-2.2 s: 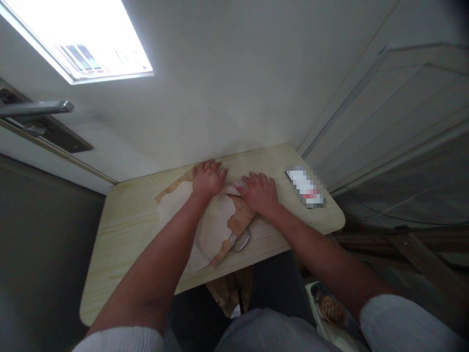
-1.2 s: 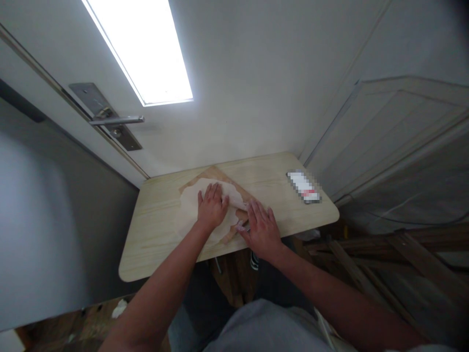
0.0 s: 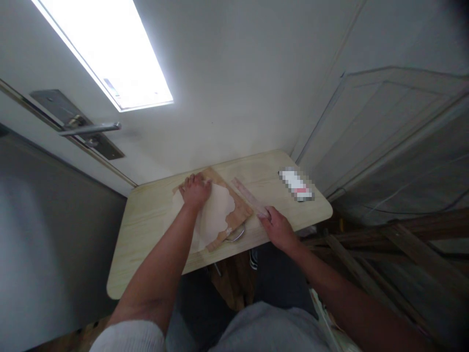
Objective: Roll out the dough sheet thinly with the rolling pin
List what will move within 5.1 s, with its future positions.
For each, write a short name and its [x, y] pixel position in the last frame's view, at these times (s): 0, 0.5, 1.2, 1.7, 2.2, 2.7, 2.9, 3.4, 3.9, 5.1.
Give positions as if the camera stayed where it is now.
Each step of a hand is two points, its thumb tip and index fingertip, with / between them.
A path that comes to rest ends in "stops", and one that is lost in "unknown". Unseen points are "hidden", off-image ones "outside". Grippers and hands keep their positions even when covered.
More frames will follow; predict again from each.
wooden rolling pin: [251, 198] [244, 201] [243, 202] [243, 202] [244, 199] [240, 199] [237, 201] [238, 211] [240, 219] [241, 217]
pale dough sheet: [204, 214] [206, 220] [205, 222] [204, 222] [213, 230] [211, 232] [211, 231] [209, 228] [204, 230] [204, 230]
left hand: [208, 181]/[201, 175] [209, 187]/[203, 180] [208, 188]/[211, 183] [213, 190]/[215, 191] [227, 204]/[231, 205] [222, 200]/[223, 196] [218, 198]/[221, 195] [205, 191]/[205, 186] [232, 209]/[229, 198] [231, 209]/[226, 198]
right hand: [261, 214]/[261, 215] [251, 219]/[253, 222] [250, 221]/[251, 221] [250, 220]/[251, 221] [251, 217]/[253, 219] [247, 216]/[249, 217] [246, 218]/[249, 220] [253, 223]/[252, 217] [254, 220]/[254, 213] [253, 213]/[256, 201]

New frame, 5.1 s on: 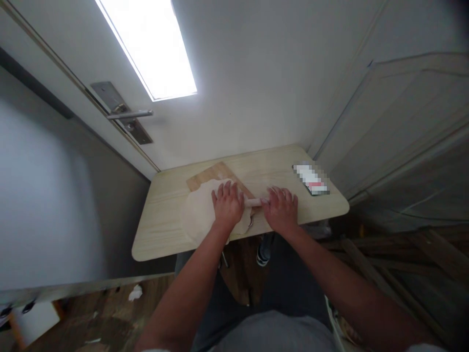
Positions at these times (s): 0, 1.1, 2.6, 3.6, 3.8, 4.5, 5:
wooden rolling pin: [251, 202] [246, 187] [241, 194] [241, 197] [239, 196] [238, 186] [239, 180]
left hand: [242, 194]/[238, 184] [238, 171]/[235, 166] [232, 178]/[229, 173] [229, 185]/[227, 180] [226, 188]/[224, 181] [230, 173]/[228, 167] [231, 165]/[230, 161]
right hand: [263, 200]/[267, 190] [254, 176]/[256, 170] [248, 184]/[256, 185] [248, 202]/[253, 193] [247, 202]/[251, 193] [243, 181]/[249, 175] [242, 171]/[247, 167]

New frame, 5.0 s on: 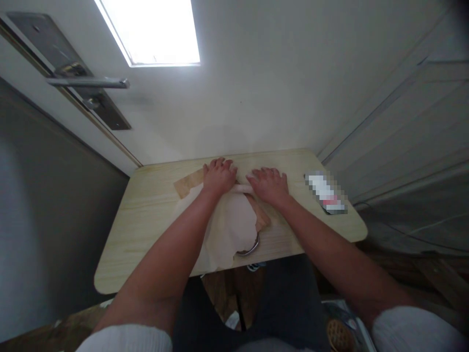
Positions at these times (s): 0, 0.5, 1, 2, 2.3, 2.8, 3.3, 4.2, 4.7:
wooden rolling pin: [243, 188] [242, 187] [241, 203] [237, 189] [236, 184] [236, 182] [236, 195] [249, 228] [258, 218]
left hand: [235, 168]/[232, 162] [234, 167]/[231, 162] [234, 195]/[226, 181] [230, 172]/[226, 163] [231, 163]/[226, 157] [230, 161]/[225, 158] [228, 183]/[225, 174] [242, 201]/[242, 190] [255, 188]/[253, 178]
right hand: [249, 178]/[254, 172] [249, 178]/[255, 171] [251, 204]/[259, 188] [242, 176]/[251, 170] [240, 168]/[249, 165] [240, 167]/[249, 163] [242, 195]/[252, 182] [264, 246]/[265, 236] [268, 228]/[275, 231]

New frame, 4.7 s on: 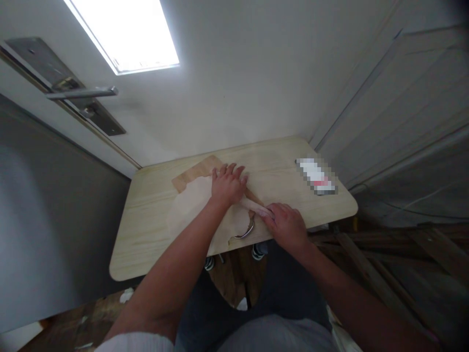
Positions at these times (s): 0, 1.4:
wooden rolling pin: [251, 204] [240, 220]
left hand: [246, 176]/[244, 168] [234, 195]/[233, 181]
right hand: [260, 212]/[267, 215] [248, 235]/[257, 236]

